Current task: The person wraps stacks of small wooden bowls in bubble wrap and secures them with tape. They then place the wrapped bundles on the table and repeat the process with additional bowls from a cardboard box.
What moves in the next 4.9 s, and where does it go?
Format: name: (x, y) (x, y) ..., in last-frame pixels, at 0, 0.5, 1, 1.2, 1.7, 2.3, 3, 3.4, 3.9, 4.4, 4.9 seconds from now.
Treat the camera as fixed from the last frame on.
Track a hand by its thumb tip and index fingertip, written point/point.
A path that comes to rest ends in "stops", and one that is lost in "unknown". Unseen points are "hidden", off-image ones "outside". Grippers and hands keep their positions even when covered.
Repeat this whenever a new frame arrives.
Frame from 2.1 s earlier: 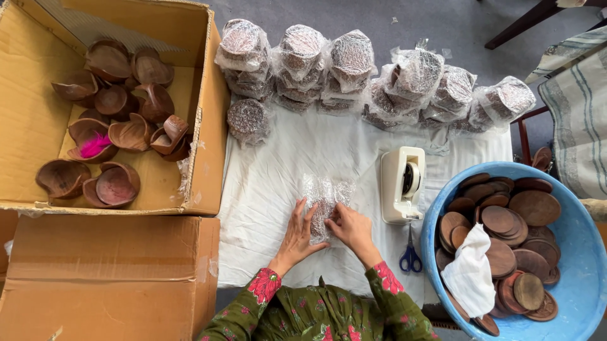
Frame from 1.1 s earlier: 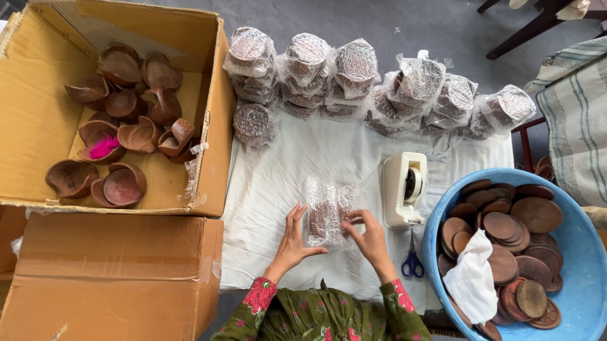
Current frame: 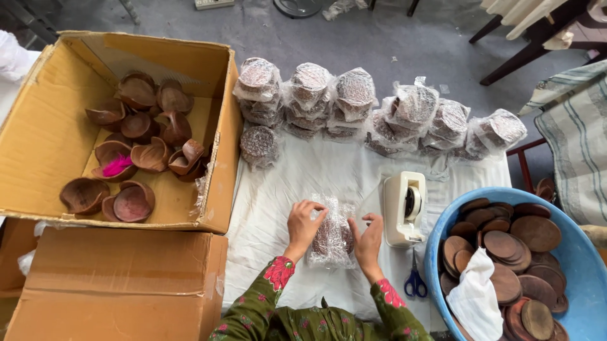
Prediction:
left hand: (326, 210)/(321, 208) (319, 211)/(305, 199) (326, 214)/(307, 202) (329, 212)/(314, 203) (330, 214)/(322, 207) (329, 214)/(324, 204) (327, 215)/(326, 211) (326, 230)/(331, 212) (336, 238)/(331, 216) (340, 253)/(333, 224) (344, 264)/(334, 225)
right hand: (350, 220)/(365, 217) (342, 218)/(344, 212) (346, 216)/(354, 205) (342, 217)/(350, 211) (339, 215)/(347, 194) (342, 210)/(339, 205) (335, 217)/(337, 213) (345, 215)/(338, 207) (344, 225)/(337, 216) (336, 243)/(337, 223) (338, 239)/(338, 225)

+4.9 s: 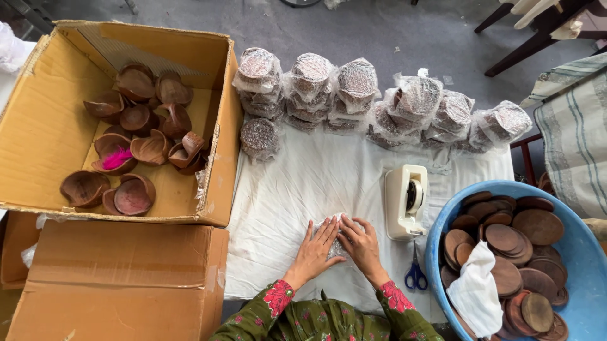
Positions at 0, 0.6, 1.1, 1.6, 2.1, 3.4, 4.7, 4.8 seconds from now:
right hand: (340, 236)/(340, 222) (414, 210)/(425, 199) (419, 207)/(435, 200) (418, 233)/(422, 235) (412, 242)/(414, 235) (407, 219)/(419, 206) (413, 240)/(418, 233) (413, 240)/(418, 233)

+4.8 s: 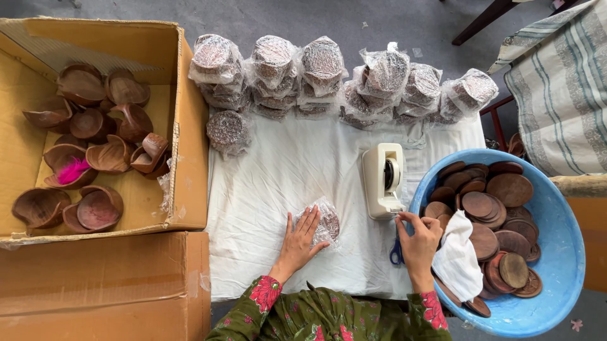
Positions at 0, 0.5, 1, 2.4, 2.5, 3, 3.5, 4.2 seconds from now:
right hand: (396, 221)/(400, 214) (393, 225)/(395, 219) (392, 229)/(388, 225) (330, 225)/(324, 214) (333, 229)/(325, 217) (328, 212)/(328, 206) (331, 224)/(326, 217) (335, 228)/(326, 219)

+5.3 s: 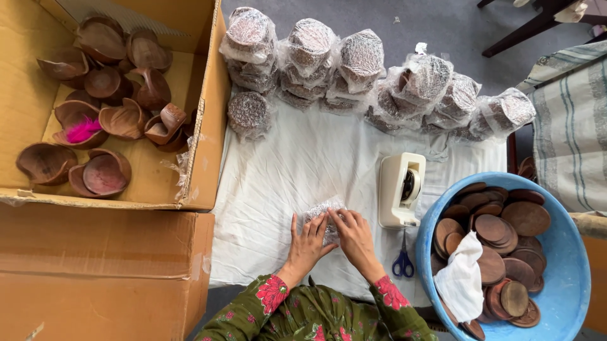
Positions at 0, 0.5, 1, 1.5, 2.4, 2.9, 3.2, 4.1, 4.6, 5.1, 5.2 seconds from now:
left hand: (336, 245)/(325, 214) (336, 245)/(325, 218) (335, 244)/(326, 219) (329, 234)/(313, 213) (328, 248)/(337, 238) (327, 209)/(321, 189) (324, 208)/(321, 190) (318, 209)/(311, 192) (269, 245)/(273, 237) (241, 285)/(248, 276) (241, 287)/(248, 278)
right hand: (342, 229)/(331, 210) (348, 222)/(334, 203) (339, 228)/(327, 206) (364, 222)/(363, 211) (383, 214)/(366, 203) (332, 203)/(336, 188) (330, 202)/(333, 188) (348, 205)/(348, 193) (321, 244)/(358, 216) (308, 237)/(341, 197) (310, 237)/(339, 198)

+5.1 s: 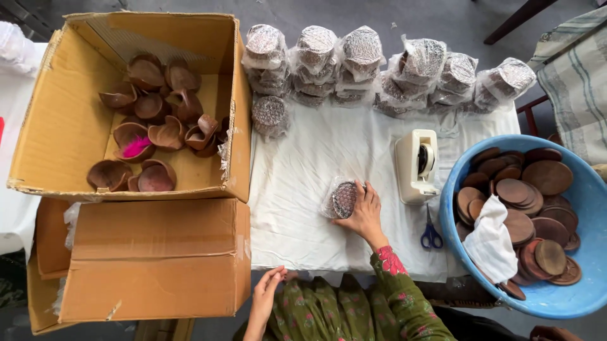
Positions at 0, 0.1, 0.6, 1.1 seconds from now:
bubble-wrapped stack of wooden bowls: (341, 200) (341, 200) (352, 216) (364, 228)
left hand: (278, 273)/(283, 266) (277, 275)/(283, 268) (300, 246)/(305, 238) (353, 227)/(352, 221)
right hand: (333, 222)/(359, 180) (336, 222)/(358, 181) (347, 239)/(367, 193) (364, 257)/(373, 205)

